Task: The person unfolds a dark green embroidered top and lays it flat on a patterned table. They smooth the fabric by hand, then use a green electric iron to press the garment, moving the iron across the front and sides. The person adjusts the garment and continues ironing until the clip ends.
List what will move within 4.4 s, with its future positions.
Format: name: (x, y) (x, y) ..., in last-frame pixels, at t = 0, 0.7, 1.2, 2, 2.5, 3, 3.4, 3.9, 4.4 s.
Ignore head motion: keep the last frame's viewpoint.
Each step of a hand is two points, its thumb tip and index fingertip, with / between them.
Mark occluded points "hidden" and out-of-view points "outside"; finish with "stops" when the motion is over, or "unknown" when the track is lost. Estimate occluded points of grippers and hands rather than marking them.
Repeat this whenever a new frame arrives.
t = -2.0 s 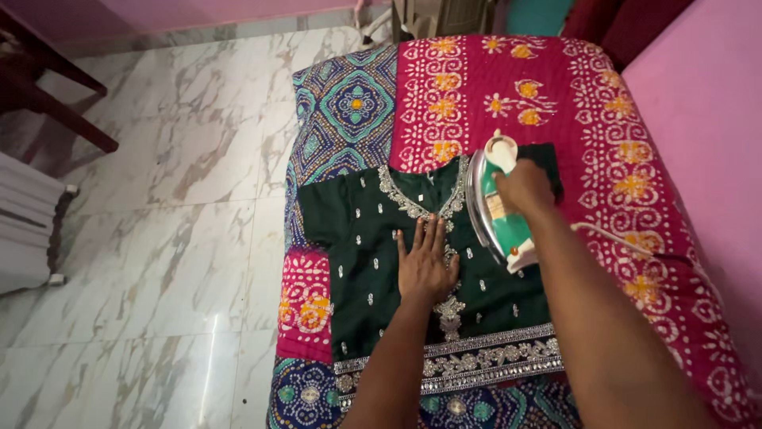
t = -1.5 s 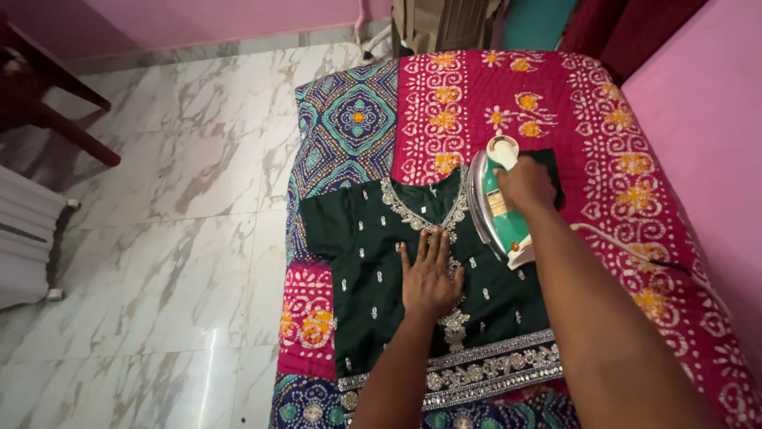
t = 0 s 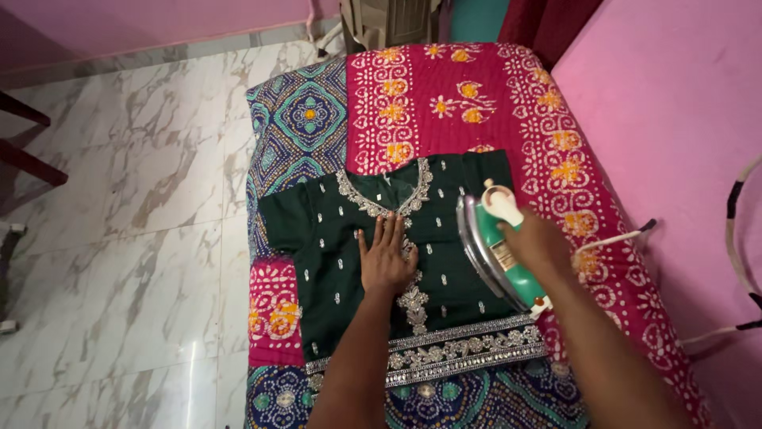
green and white electric iron: (502, 254) (524, 241) (546, 239) stops
left hand: (414, 247)/(398, 215) (415, 249)/(400, 215) (413, 250)/(399, 217) (424, 360)/(423, 326) (364, 388)/(386, 360) (390, 367)/(389, 359) (446, 279)/(433, 246) stops
right hand: (501, 227)/(517, 221) (525, 218)/(542, 206) (552, 210)/(573, 199) (460, 358)/(465, 324) (513, 349)/(498, 335) (509, 334)/(504, 327) (452, 300)/(459, 264) (522, 234)/(535, 212) (544, 211)/(556, 208)

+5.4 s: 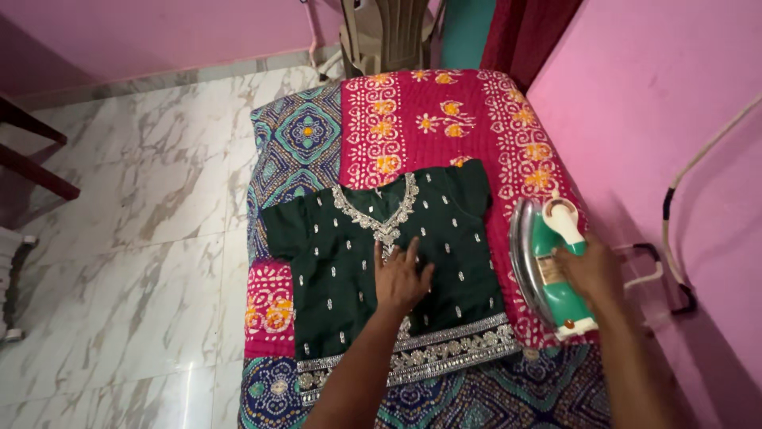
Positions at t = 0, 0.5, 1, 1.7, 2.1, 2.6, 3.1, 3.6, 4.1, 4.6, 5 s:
green and white electric iron: (551, 269) (468, 227) (471, 206) (476, 205) (483, 211) (487, 200) (496, 218) (490, 195) (518, 232) (510, 193) (468, 195)
left hand: (428, 270)/(412, 244) (420, 241)/(407, 213) stops
right hand: (554, 251)/(570, 241) (464, 203)/(482, 193) (471, 178)/(490, 178) (478, 181)/(497, 178) (483, 185)/(500, 179) (489, 176)/(507, 171) (495, 195)/(512, 187) (492, 170)/(512, 165) (517, 209)/(537, 196) (505, 170)/(528, 158) (467, 167)/(484, 164)

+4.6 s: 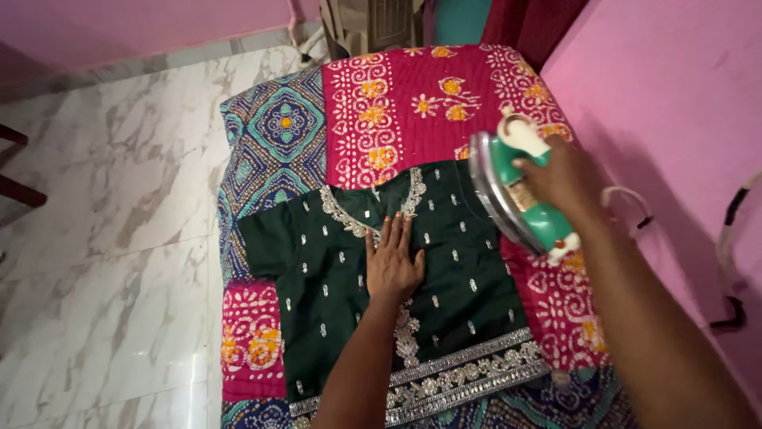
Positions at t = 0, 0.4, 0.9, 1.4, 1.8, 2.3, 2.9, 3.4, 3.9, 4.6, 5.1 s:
green and white electric iron: (522, 191) (471, 193) (480, 195) (483, 195) (486, 201) (487, 204) (502, 208) (556, 211) (475, 212) (519, 221) (543, 233)
right hand: (516, 166)/(542, 149) (469, 161)/(489, 156) (481, 168)/(500, 162) (482, 169)/(502, 165) (484, 173)/(507, 166) (486, 176)/(506, 171) (502, 182)/(522, 175) (546, 188)/(570, 170) (464, 189)/(483, 173) (521, 196)/(542, 186) (548, 207)/(573, 195)

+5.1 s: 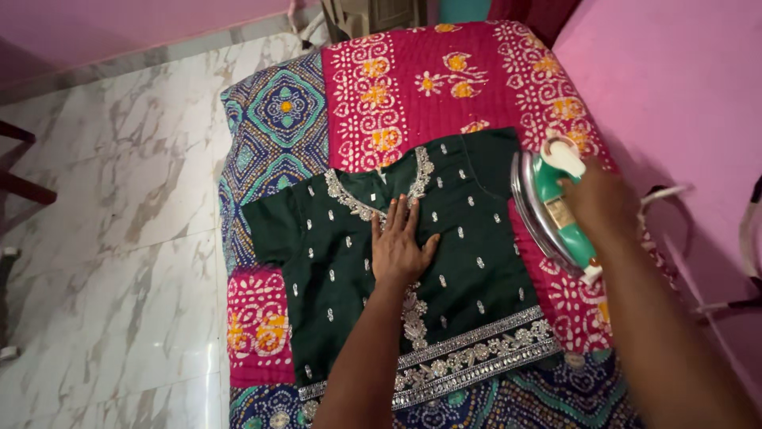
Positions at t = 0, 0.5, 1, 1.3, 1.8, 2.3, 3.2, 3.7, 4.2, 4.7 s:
green and white electric iron: (556, 211) (580, 222) (581, 229) stops
dark green embroidered top: (405, 268) (405, 268) (405, 268) (405, 268) (405, 268) (405, 268) (405, 268) (410, 296) (398, 251) (351, 79)
left hand: (438, 235)/(413, 199) (438, 236)/(414, 198) (427, 194)/(426, 182) (402, 189)/(405, 173) (403, 178)/(394, 159) (334, 204)/(313, 185) (377, 318)/(363, 286) (332, 365)/(290, 345) (313, 298)/(314, 294) (152, 137)/(142, 114)
right hand: (562, 183)/(588, 170) (561, 193)/(595, 173) (461, 239)/(472, 207) (461, 238)/(467, 206) (463, 236)/(470, 206) (428, 235)/(439, 203) (446, 282)/(452, 247) (493, 325)/(521, 295) (503, 249)/(512, 247) (537, 57)/(545, 23)

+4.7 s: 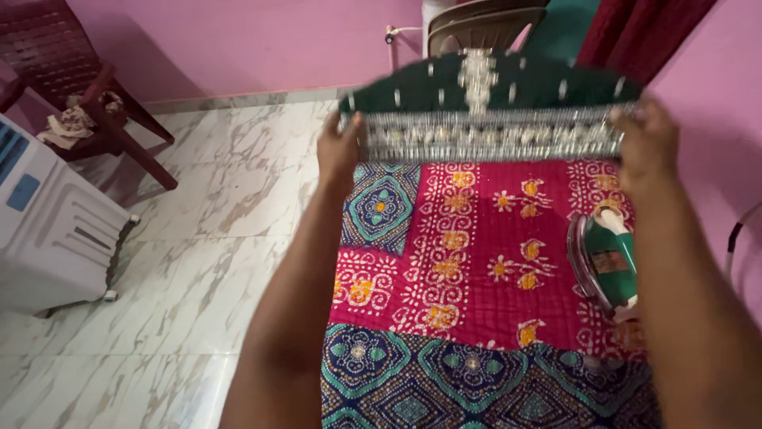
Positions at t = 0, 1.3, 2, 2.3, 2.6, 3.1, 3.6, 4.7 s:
green and white electric iron: (607, 260) (607, 260) (613, 248) (609, 259) (607, 271) (619, 306) (486, 296) (432, 259)
dark green embroidered top: (486, 110) (459, 261) stops
left hand: (360, 120)/(351, 108) (439, 335)/(419, 298) (494, 292)/(484, 263) (498, 298)/(487, 268) (499, 300)/(486, 269) (425, 292)/(419, 270) (378, 326)/(362, 303) (375, 327)/(363, 300)
right hand: (610, 117)/(618, 99) (500, 328)/(516, 296) (622, 238)/(644, 215) (616, 236)/(639, 227) (615, 252)/(636, 243) (621, 284)/(636, 272) (477, 278)/(498, 271) (418, 240)/(440, 233)

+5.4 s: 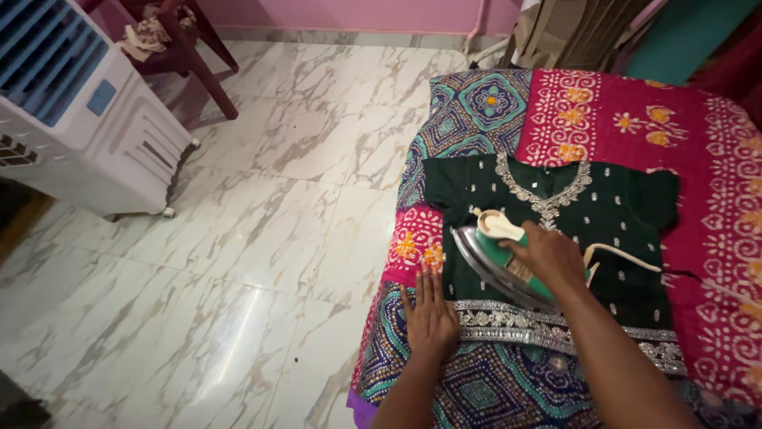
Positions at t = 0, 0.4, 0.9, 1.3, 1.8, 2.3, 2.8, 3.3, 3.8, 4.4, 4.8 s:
green and white electric iron: (510, 263) (507, 241) (517, 293) (517, 254) (520, 284) (570, 352) (679, 376) (593, 342) (526, 283) (523, 264) (521, 298)
left hand: (448, 302)/(431, 270) (448, 301)/(435, 268) (449, 301)/(431, 267) (450, 304)/(447, 267) (450, 303)/(441, 271) (450, 300)/(443, 268) (450, 301)/(444, 269) (457, 330)/(441, 273) (456, 333)/(434, 269) (458, 335)/(448, 272) (459, 334)/(449, 270)
right hand: (499, 247)/(526, 237) (497, 219)/(521, 212) (505, 278)/(525, 267) (509, 236)/(535, 232) (514, 269)/(530, 253) (566, 337)/(582, 322) (683, 356)/(712, 364) (594, 327)/(619, 315) (517, 265)/(542, 260) (520, 242)/(543, 243) (522, 268)/(546, 273)

